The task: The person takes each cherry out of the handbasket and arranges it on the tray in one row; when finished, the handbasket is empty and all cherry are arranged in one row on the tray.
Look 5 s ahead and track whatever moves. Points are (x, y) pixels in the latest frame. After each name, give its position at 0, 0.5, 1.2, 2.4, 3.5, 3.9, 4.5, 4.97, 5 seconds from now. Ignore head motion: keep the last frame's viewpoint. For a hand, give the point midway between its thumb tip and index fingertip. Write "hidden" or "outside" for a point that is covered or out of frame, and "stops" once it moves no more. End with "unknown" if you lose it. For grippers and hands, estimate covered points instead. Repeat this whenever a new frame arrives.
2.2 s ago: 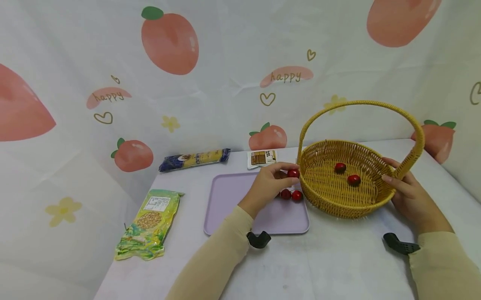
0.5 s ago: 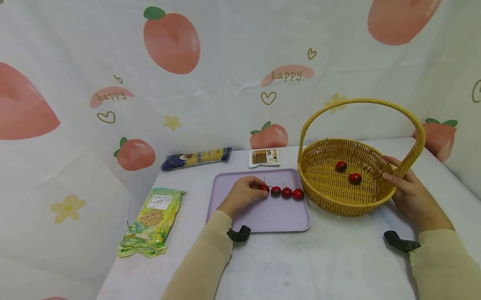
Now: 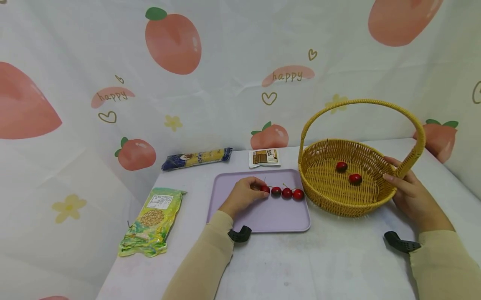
red cherry: (356, 179) (356, 179) (356, 179) (356, 179) (356, 179) (356, 179) (358, 191) (356, 184) (356, 183)
left hand: (266, 192) (268, 192) (267, 182) (299, 164) (358, 152) (367, 166) (362, 195) (361, 189) (362, 188)

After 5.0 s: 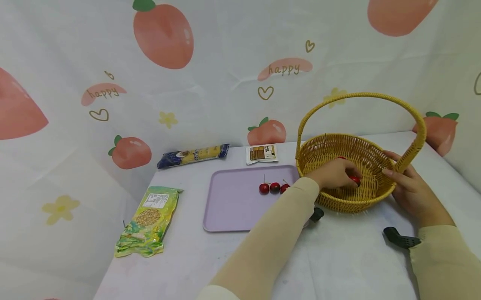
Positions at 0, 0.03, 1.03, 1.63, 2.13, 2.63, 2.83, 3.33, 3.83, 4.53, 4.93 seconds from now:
red cherry: (355, 180) (355, 179) (347, 155) (331, 155) (303, 163) (269, 169) (260, 171) (247, 178) (249, 185) (253, 189) (253, 189)
left hand: (360, 185) (360, 184) (354, 155) (337, 154) (307, 162) (272, 168) (261, 171) (247, 179) (250, 186) (253, 190) (254, 190)

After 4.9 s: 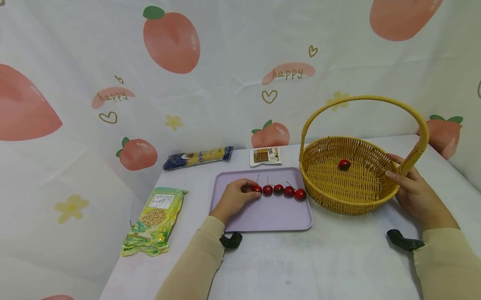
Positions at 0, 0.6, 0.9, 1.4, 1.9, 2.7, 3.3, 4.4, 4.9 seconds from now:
left hand: (257, 191) (257, 192) (257, 192) (257, 192) (257, 190) (253, 168) (293, 160) (340, 138) (349, 142)

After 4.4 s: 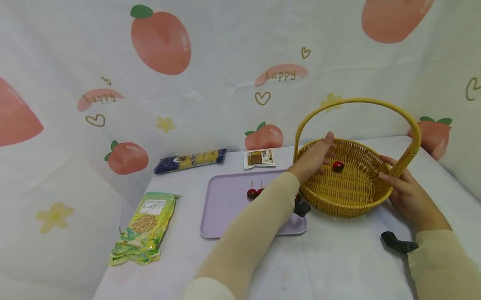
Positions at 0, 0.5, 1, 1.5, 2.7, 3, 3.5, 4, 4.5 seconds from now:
red cherry: (338, 167) (338, 167) (342, 173) hidden (322, 164) (314, 171) (289, 175) (252, 172) (238, 181)
left hand: (334, 140) (342, 144) (349, 159) (347, 178) (325, 165) (317, 172) (291, 177) (252, 173) (237, 182)

